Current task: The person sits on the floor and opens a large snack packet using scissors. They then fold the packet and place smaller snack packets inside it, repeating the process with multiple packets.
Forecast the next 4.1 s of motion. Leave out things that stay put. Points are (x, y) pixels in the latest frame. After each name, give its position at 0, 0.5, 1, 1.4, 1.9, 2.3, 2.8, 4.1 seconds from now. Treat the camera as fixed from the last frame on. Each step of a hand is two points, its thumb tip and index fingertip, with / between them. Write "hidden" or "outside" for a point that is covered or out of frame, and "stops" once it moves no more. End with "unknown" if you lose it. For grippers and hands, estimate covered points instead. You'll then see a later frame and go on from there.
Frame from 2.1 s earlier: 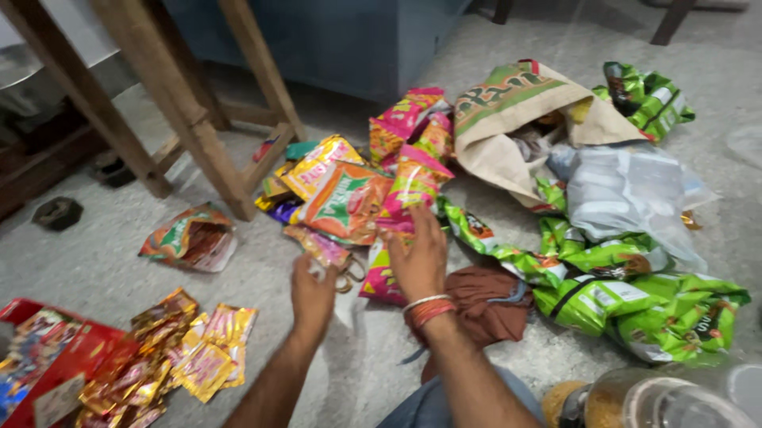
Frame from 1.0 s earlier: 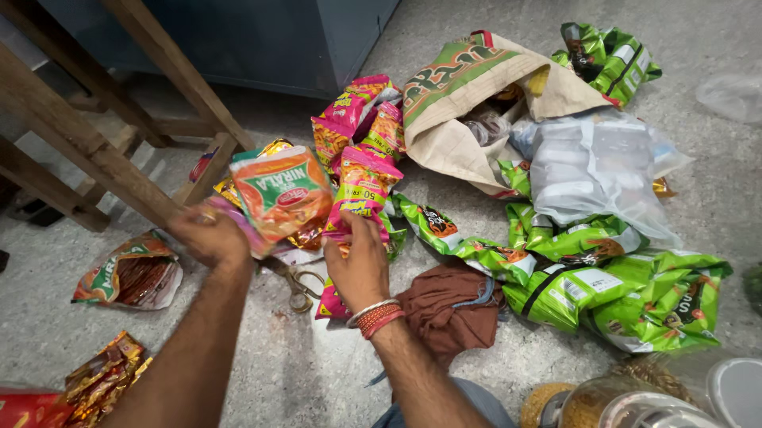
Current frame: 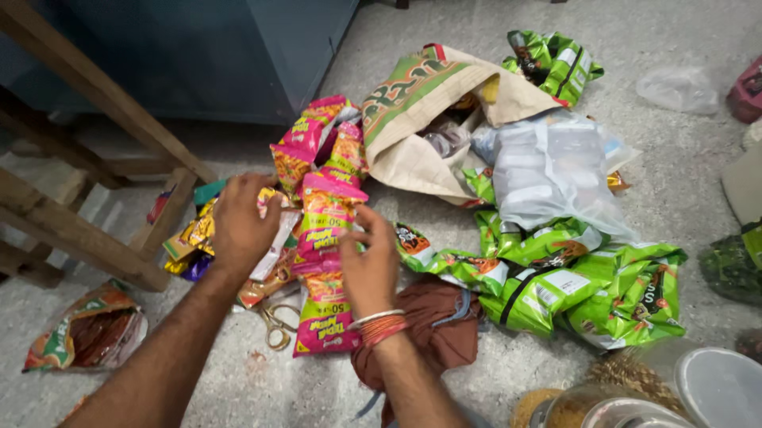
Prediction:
large gold snack packet with pink lettering: hidden (345, 129) (278, 132) (277, 136) (112, 319) (123, 419) (161, 399) (160, 391)
brass-handled scissors: (274, 319) (274, 319) (274, 319) (274, 319) (274, 319) (274, 319) (274, 319) (241, 351)
orange and green packet with white label: (269, 259) (230, 283) stops
left hand: (279, 199)/(271, 182) (335, 177)/(344, 153) (252, 154)/(249, 149) (245, 158)/(255, 151) (76, 364)/(79, 342) outside/(67, 421) (91, 426)/(106, 399) (113, 425)/(121, 408)
right hand: (345, 235)/(360, 211) (294, 272)/(315, 250) (207, 317)/(242, 280) (250, 301)/(280, 276) (221, 319)/(246, 283) (199, 394)/(202, 391) (249, 356)/(247, 363) (267, 360)/(276, 373)

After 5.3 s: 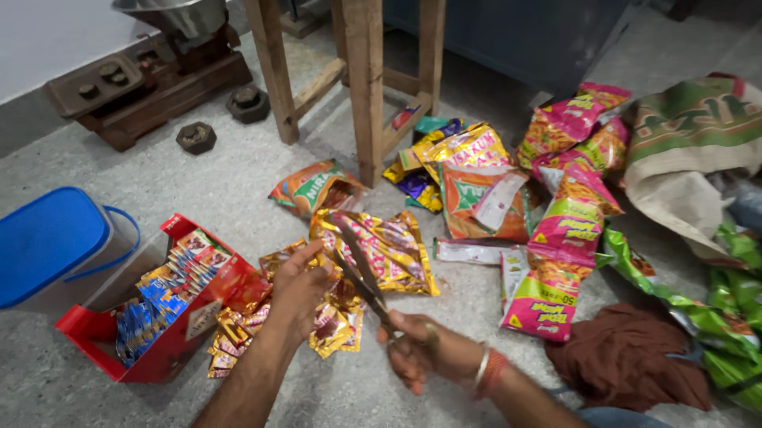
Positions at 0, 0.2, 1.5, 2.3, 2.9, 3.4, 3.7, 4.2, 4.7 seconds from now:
large gold snack packet with pink lettering: (375, 252) (366, 242) (375, 233) (375, 232) (377, 234) (379, 234) (380, 234) (382, 235) (384, 238)
brass-handled scissors: (379, 303) (395, 316) (431, 296) (384, 298) (379, 302) (381, 301) (383, 302) (382, 296) (385, 295)
left hand: (328, 267)/(324, 242) (323, 265)/(315, 239) (344, 274)/(335, 251) (344, 277)/(328, 255) (342, 279)/(327, 254) (347, 283)/(332, 256) (348, 282)/(332, 258) (360, 284)/(343, 259) (363, 288)/(346, 263)
right hand: (396, 312)/(384, 344) (422, 317)/(414, 352) (436, 291)/(438, 325) (395, 312)/(397, 339) (386, 327)/(399, 347) (391, 317)/(390, 340) (384, 326)/(397, 345) (388, 318)/(393, 338) (390, 318)/(394, 332)

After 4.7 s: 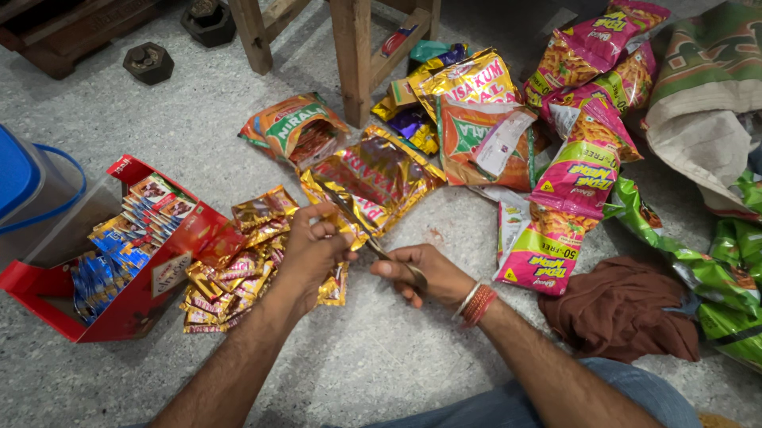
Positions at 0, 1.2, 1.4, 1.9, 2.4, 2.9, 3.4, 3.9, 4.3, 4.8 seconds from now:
large gold snack packet with pink lettering: (373, 181) (366, 191) (364, 191) (368, 200) (365, 196) (365, 191) (360, 195) (370, 192) stops
brass-handled scissors: (373, 244) (457, 201) (452, 199) (460, 209) (465, 222) stops
left hand: (350, 236)/(331, 209) (297, 221)/(298, 202) (301, 225)/(302, 207) (316, 227)/(304, 231) (318, 229)/(322, 233) (327, 221)/(331, 227) stops
right hand: (379, 267)/(384, 282) (442, 233)/(473, 232) (445, 235)/(469, 220) (457, 237)/(472, 214) (390, 247)/(395, 227) (372, 272)/(366, 237) (353, 279)/(345, 244) outside outside outside

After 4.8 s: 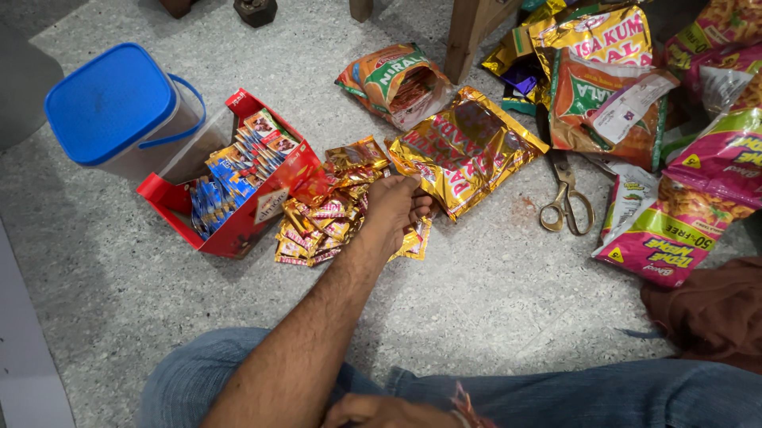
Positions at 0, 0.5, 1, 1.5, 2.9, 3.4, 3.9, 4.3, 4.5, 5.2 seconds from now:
large gold snack packet with pink lettering: (466, 151) (466, 153) (467, 149) (482, 155) (496, 165) (493, 167) (515, 156) (514, 161) (519, 166) (504, 176)
narrow gold foil strip: hidden hidden hidden (499, 196) (504, 209) (521, 217) (508, 161) (509, 145) (521, 164) (592, 161)
left hand: (417, 176)/(420, 183) (417, 177)/(420, 184) (425, 176)/(421, 184) (456, 178)/(446, 176) (458, 193)/(451, 205) (465, 196)/(467, 205) (441, 154)/(453, 159) (439, 156)/(438, 164) (467, 175)/(462, 183) (447, 234)/(466, 209)
right hand: outside outside/(374, 423) (458, 213)/(466, 193) (510, 190)/(509, 164) (471, 198)/(467, 174) (477, 203)/(479, 185) (510, 194)/(506, 176) (478, 193)/(482, 174) (505, 169)/(497, 148) (518, 187)/(533, 153)

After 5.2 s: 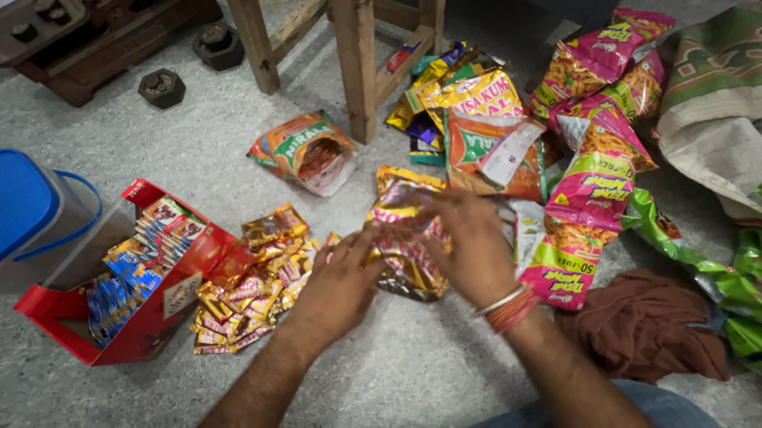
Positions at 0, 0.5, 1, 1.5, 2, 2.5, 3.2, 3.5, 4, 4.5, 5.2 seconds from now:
large gold snack packet with pink lettering: (408, 231) (412, 221) (409, 220) (400, 217) (394, 215) (395, 214) (396, 214) (396, 213) (395, 208) (404, 213) (383, 228)
narrow gold foil strip: (430, 247) (471, 245) stops
left hand: (371, 290)/(385, 263) (369, 264)/(370, 246) (364, 260)/(372, 242) (360, 252)/(360, 236) (346, 258)/(363, 216) (350, 260)/(369, 209) (353, 256)/(369, 208) (356, 267)/(375, 212) (369, 276)/(389, 216) (391, 298)/(418, 248) (351, 235)/(376, 242)
right hand: (423, 239)/(428, 207) (425, 248)/(418, 222) (420, 247)/(412, 237) (431, 257)/(403, 223) (435, 246)/(416, 222) (436, 248)/(417, 218) (434, 251)/(421, 219) (434, 256)/(419, 223) (400, 257)/(396, 235) (417, 271)/(416, 268) (404, 259)/(399, 238)

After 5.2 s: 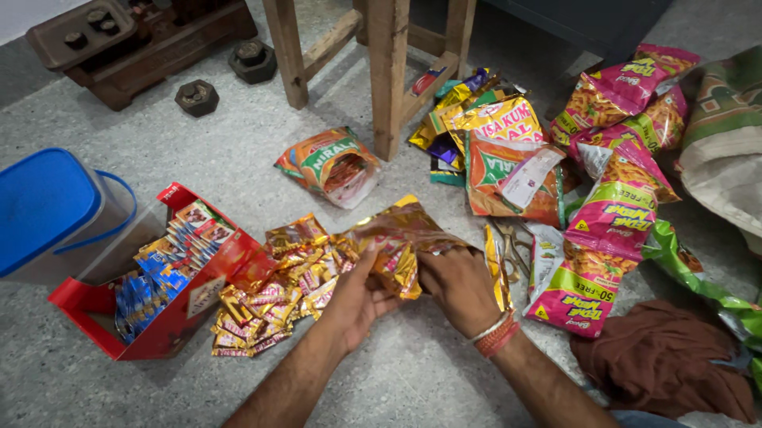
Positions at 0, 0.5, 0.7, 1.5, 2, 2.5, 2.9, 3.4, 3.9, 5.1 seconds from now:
large gold snack packet with pink lettering: (402, 244) (367, 242) (362, 232) (372, 225) (385, 232) (380, 229) (336, 215) (360, 213) (452, 176) (505, 116)
bundle of small gold sachets: hidden hidden hidden hidden hidden hidden (415, 273) (399, 300) (399, 300) (386, 286)
left hand: (371, 249)/(393, 258) (352, 246)/(370, 231) (350, 244)/(362, 217) (343, 223)/(362, 201) (338, 218)/(364, 197) (325, 213)/(353, 192) (282, 198)/(316, 178) (284, 199)/(324, 182) (351, 222)/(360, 203) (352, 283)/(350, 269)
right hand: (421, 275)/(417, 255) (417, 282)/(411, 257) (429, 255)/(427, 230) (431, 256)/(427, 224) (440, 247)/(429, 222) (444, 244)/(433, 228) (424, 261)/(440, 235) (468, 227)/(436, 235) (504, 214)/(506, 205) (398, 321)/(403, 287)

